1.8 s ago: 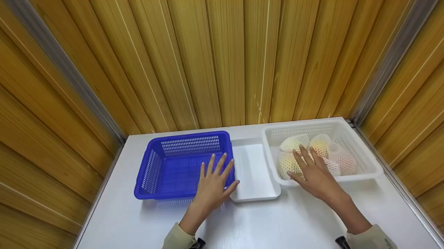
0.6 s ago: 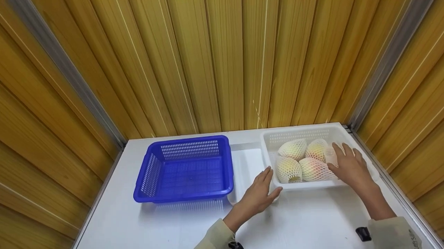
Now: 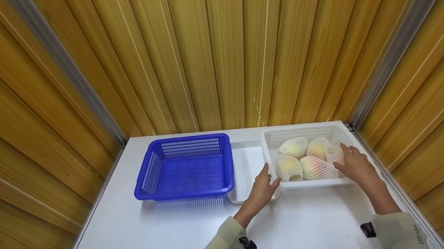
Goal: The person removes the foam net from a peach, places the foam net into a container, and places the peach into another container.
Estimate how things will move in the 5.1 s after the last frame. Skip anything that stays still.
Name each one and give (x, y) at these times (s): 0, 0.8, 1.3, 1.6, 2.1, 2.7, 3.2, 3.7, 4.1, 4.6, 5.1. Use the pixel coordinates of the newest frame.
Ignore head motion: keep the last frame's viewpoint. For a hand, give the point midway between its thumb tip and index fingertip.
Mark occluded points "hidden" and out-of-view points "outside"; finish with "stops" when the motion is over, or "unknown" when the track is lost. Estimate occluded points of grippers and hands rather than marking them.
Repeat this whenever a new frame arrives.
yellow-red peach: (336, 158) (336, 158) (336, 158) (335, 161) (336, 161) (336, 162) (341, 155) (345, 150) (342, 148) (327, 149) (315, 154)
white foam net: (335, 154) (335, 154) (335, 154) (333, 159) (334, 159) (333, 160) (337, 153) (342, 149) (339, 146) (325, 147) (314, 154)
right hand: (343, 156) (343, 162) (341, 166) (340, 167) (341, 166) (342, 167) (345, 162) (348, 154) (344, 151) (331, 151) (319, 157)

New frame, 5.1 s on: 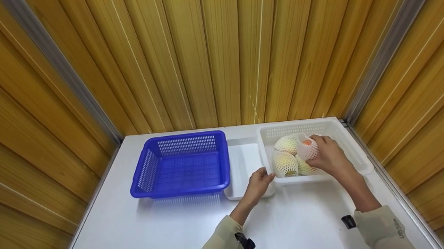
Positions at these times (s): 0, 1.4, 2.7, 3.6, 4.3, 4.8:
yellow-red peach: (309, 149) (286, 160) (258, 214) (251, 206) (252, 207) (247, 207)
white foam net: (307, 149) (285, 161) (256, 215) (249, 206) (251, 207) (245, 207)
left hand: (278, 175) (276, 173) (241, 170) (230, 174) (230, 189) (224, 194)
right hand: (314, 152) (292, 163) (260, 216) (255, 208) (255, 209) (246, 206)

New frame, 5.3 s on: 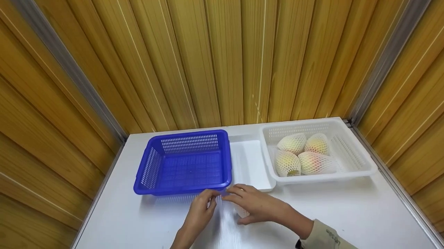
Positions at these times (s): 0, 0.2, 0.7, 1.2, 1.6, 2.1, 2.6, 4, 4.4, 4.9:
yellow-red peach: (243, 211) (244, 211) (248, 212) (246, 208) (251, 188) (253, 170) (250, 165) (244, 169) stops
white foam net: (239, 210) (242, 210) (247, 212) (245, 208) (250, 189) (251, 172) (246, 167) (240, 174) stops
left hand: (221, 200) (220, 200) (225, 197) (225, 194) (226, 193) (234, 183) (238, 173) (244, 174) stops
right hand: (234, 214) (238, 216) (248, 216) (248, 213) (251, 192) (253, 172) (250, 165) (245, 168) stops

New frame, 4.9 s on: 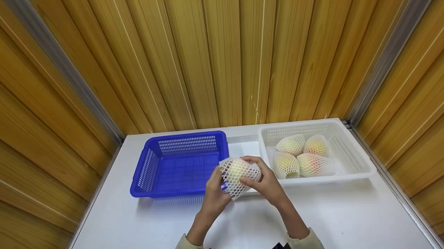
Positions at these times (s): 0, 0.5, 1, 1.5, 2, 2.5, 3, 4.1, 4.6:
yellow-red peach: (239, 172) (235, 174) (226, 172) (220, 174) (211, 173) (206, 171) (202, 168) (190, 154) (191, 146)
white foam net: (239, 176) (241, 174) (252, 172) (259, 169) (264, 167) (257, 170) (254, 169) (249, 176) (244, 176)
left hand: (242, 179) (237, 178) (230, 176) (224, 178) (216, 177) (210, 175) (206, 172) (194, 157) (196, 149)
right hand: (245, 171) (251, 171) (263, 169) (269, 167) (281, 163) (274, 167) (267, 169) (258, 173) (251, 174)

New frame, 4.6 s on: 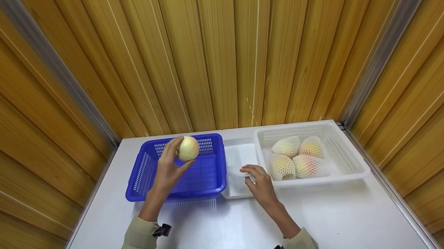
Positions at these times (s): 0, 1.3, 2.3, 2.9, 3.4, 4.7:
yellow-red peach: (187, 149) (184, 141) (178, 137) (191, 153) (189, 167) (181, 160)
left hand: (192, 152) (189, 143) (184, 140) (196, 158) (195, 171) (191, 167)
right hand: (248, 176) (237, 190) (235, 192) (236, 192) (236, 191) (239, 191)

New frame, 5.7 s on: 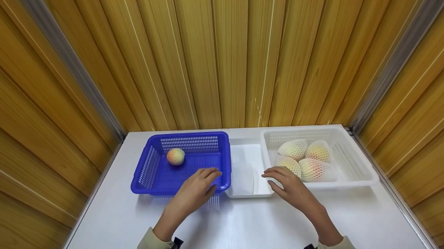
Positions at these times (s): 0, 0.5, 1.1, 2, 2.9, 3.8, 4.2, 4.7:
left hand: (222, 181) (248, 191) (269, 192) (274, 172) (277, 174) (276, 174) (277, 174) (278, 179)
right hand: (269, 180) (298, 177) (315, 169) (314, 167) (311, 168) (305, 169) stops

